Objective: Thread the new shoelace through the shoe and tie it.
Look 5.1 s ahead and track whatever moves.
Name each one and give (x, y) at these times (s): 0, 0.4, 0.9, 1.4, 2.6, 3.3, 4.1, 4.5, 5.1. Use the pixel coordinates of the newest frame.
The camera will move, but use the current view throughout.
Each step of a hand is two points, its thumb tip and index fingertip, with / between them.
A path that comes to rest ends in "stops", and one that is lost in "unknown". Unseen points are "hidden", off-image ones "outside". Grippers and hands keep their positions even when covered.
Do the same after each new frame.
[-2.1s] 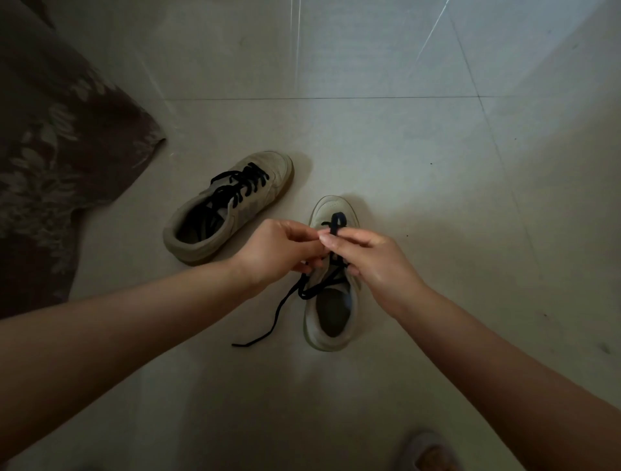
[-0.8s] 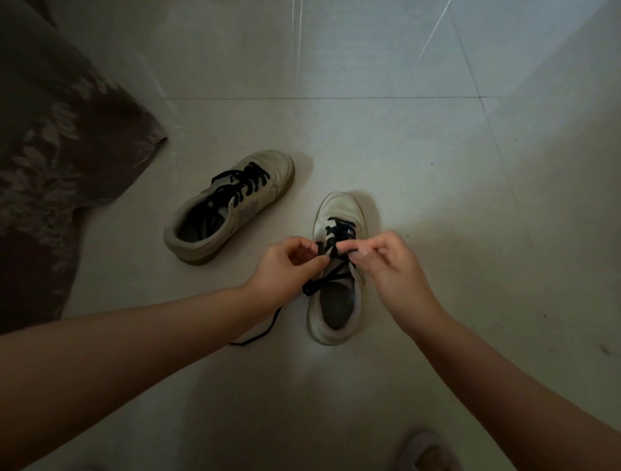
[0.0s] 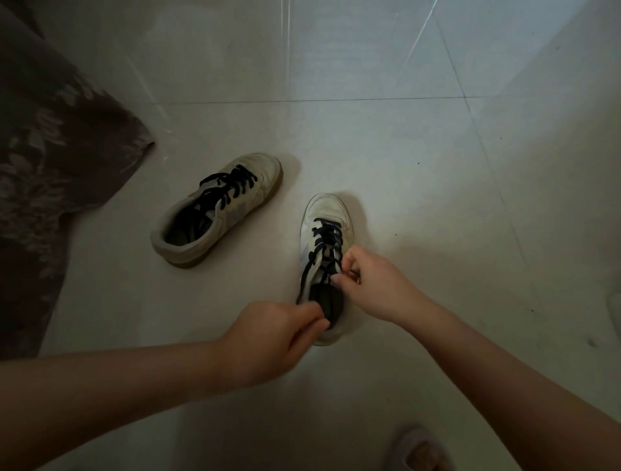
beige sneaker: (326, 267) (326, 276) (322, 277) (324, 280) (319, 285) stops
left hand: (324, 323)/(312, 327) (331, 290)/(311, 258) (343, 311)/(340, 232) (302, 320)/(328, 244) (316, 287)/(322, 269) (327, 283)/(329, 265) (323, 265)/(319, 262) (324, 281)/(322, 271) (317, 263)/(319, 266)
right hand: (331, 274)/(343, 271) (316, 268)/(328, 277) (355, 220)/(357, 235) (352, 212)/(360, 232) (334, 273)/(341, 285) (329, 267)/(343, 286) (352, 258)/(349, 262) (333, 263)/(338, 262) (326, 277)/(323, 269)

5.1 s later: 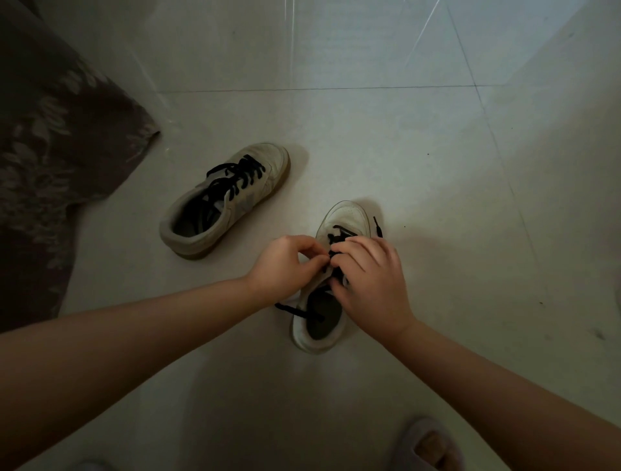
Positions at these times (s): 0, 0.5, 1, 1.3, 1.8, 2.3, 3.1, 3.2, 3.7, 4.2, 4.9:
beige sneaker: (330, 277) (344, 265) (351, 251) (348, 251) (350, 250) (348, 250) (305, 266) (293, 274) (290, 277) (294, 291) (299, 298)
black shoelace: (335, 260) (343, 249) (353, 237) (353, 236) (357, 233) (356, 233) (305, 259) (305, 259) (298, 262) (303, 271) (308, 280)
left hand: (327, 255)/(329, 258) (336, 268)/(322, 263) (340, 250)/(330, 249) (341, 252)/(326, 249) (341, 252)/(324, 252) (339, 251)/(323, 250) (286, 257)/(275, 256) (275, 265)/(265, 259) (277, 257)/(302, 223) (284, 289)/(298, 236) (306, 250)/(308, 251)
right hand: (336, 269)/(333, 261) (351, 255)/(350, 257) (350, 248)/(359, 277) (354, 273)/(359, 254) (397, 232)/(384, 230) (355, 250)/(362, 259) (355, 249)/(349, 254) (349, 241)/(344, 244) (315, 244)/(322, 247) (326, 239)/(326, 238) (326, 256)/(326, 262)

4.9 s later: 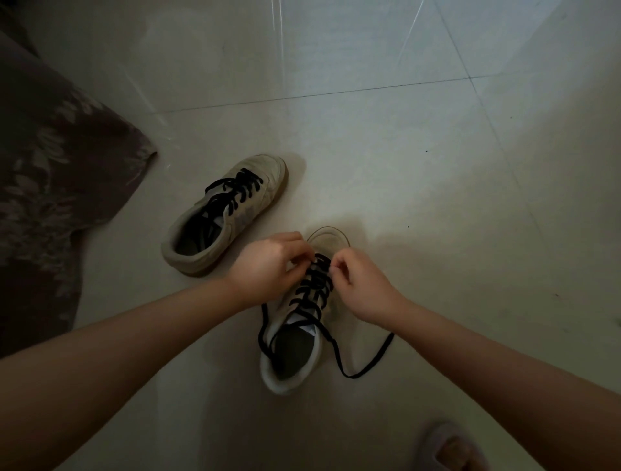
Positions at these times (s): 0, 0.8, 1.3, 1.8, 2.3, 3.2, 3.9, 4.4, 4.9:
beige sneaker: (306, 309) (307, 309) (308, 309) (309, 311) (309, 314) (311, 321) (315, 316) stops
black shoelace: (312, 291) (313, 293) (315, 293) (315, 294) (318, 298) (317, 303) (318, 301) stops
left hand: (309, 260)/(312, 260) (307, 256)/(304, 257) (309, 267)/(314, 261) (311, 268)/(318, 263) (309, 266)/(312, 264) (307, 276)/(311, 269) (309, 274)/(310, 265) (309, 267)/(306, 268) (310, 268)/(309, 272)
right hand: (330, 264)/(330, 270) (333, 263)/(336, 272) (335, 262)/(338, 267) (331, 277)/(333, 278) (336, 284)/(335, 292) (322, 279)/(324, 287) (322, 270)/(321, 270) (324, 282)/(322, 278) (324, 267)/(325, 268)

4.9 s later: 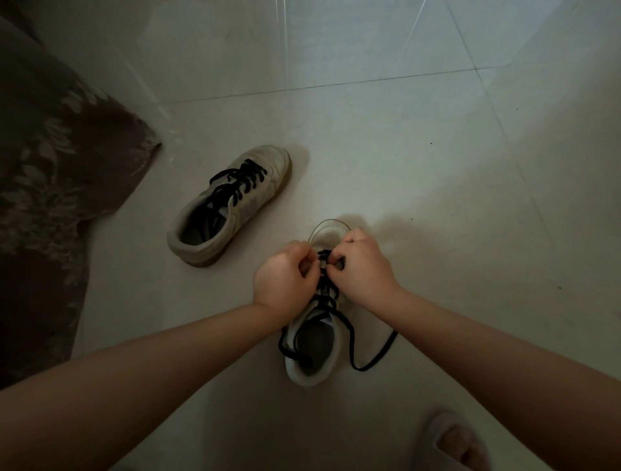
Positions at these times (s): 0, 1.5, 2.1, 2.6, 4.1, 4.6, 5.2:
beige sneaker: (319, 302) (320, 307) (316, 305) (318, 306) (332, 294) (332, 293) (327, 289)
left hand: (314, 259)/(313, 263) (323, 274)/(319, 267) (315, 261)/(317, 266) (320, 285)/(320, 276) (318, 257)/(308, 254) (319, 268)/(313, 262) (317, 269)/(307, 274)
right hand: (328, 258)/(328, 260) (338, 272)/(344, 275) (339, 283)/(348, 280) (332, 284)/(334, 281) (344, 261)/(350, 262) (338, 270)/(342, 267) (333, 270)/(341, 275)

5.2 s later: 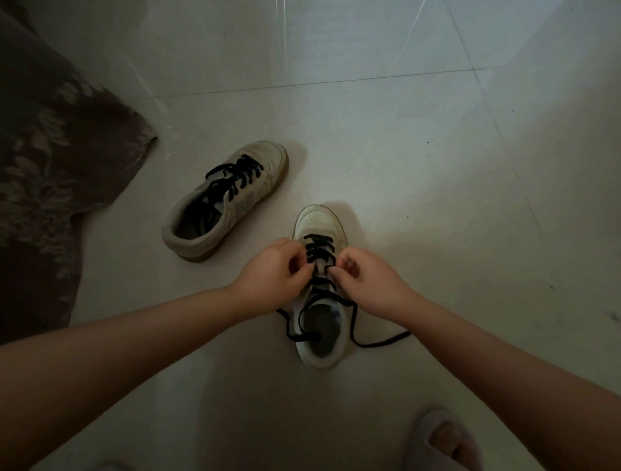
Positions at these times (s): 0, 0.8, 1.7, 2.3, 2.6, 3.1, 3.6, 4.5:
beige sneaker: (321, 286) (322, 277) (327, 272) (331, 269) (333, 269) (331, 270) (331, 271) (337, 260)
black shoelace: (321, 275) (325, 266) (329, 260) (332, 258) (334, 257) (334, 257) (335, 254) (347, 244)
left hand: (312, 265)/(302, 270) (308, 252)/(307, 259) (299, 257)/(299, 261) (303, 248)/(300, 258) (330, 297)/(303, 291) (330, 285)/(314, 287) (325, 274)/(305, 284) (340, 263)/(327, 273)
right hand: (328, 266)/(336, 272) (342, 259)/(341, 267) (345, 268)/(350, 271) (358, 260)/(356, 264) (337, 285)/(355, 283) (349, 279)/(350, 299) (344, 260)/(348, 287) (343, 281)/(360, 278)

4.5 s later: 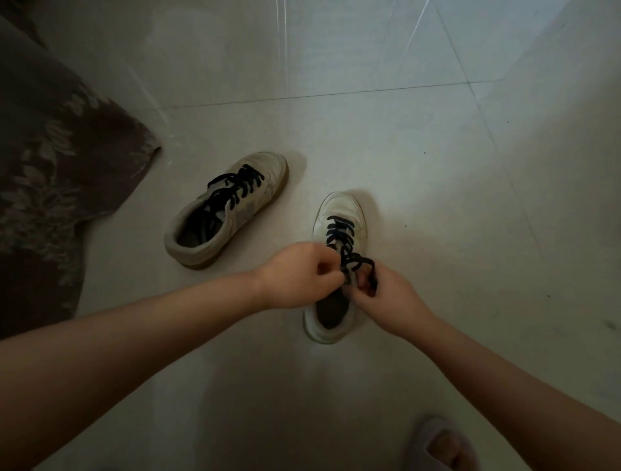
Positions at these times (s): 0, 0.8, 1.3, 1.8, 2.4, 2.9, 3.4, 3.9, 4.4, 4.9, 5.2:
beige sneaker: (336, 268) (328, 259) stops
black shoelace: (345, 253) (328, 245) (331, 244) (333, 247) (327, 244) (325, 243) (327, 247) (333, 237) (327, 245) stops
left hand: (339, 271)/(326, 281) (320, 262)/(324, 214) (318, 264)/(314, 263) (320, 273)/(321, 263) (327, 258)/(328, 252) (325, 226)/(333, 243) (333, 239)/(330, 253) (331, 226)/(325, 221) (288, 245)/(270, 270) (314, 239)/(296, 262) (295, 264)/(291, 281)
right hand: (341, 288)/(359, 286) (353, 246)/(353, 256) (347, 285)/(341, 305) (336, 277)/(340, 266) (334, 246)/(326, 245) (331, 254)/(322, 238) (337, 247)/(337, 246) (349, 206)/(349, 223) (384, 246)/(389, 253) (354, 238)/(365, 258) (370, 242)/(367, 262)

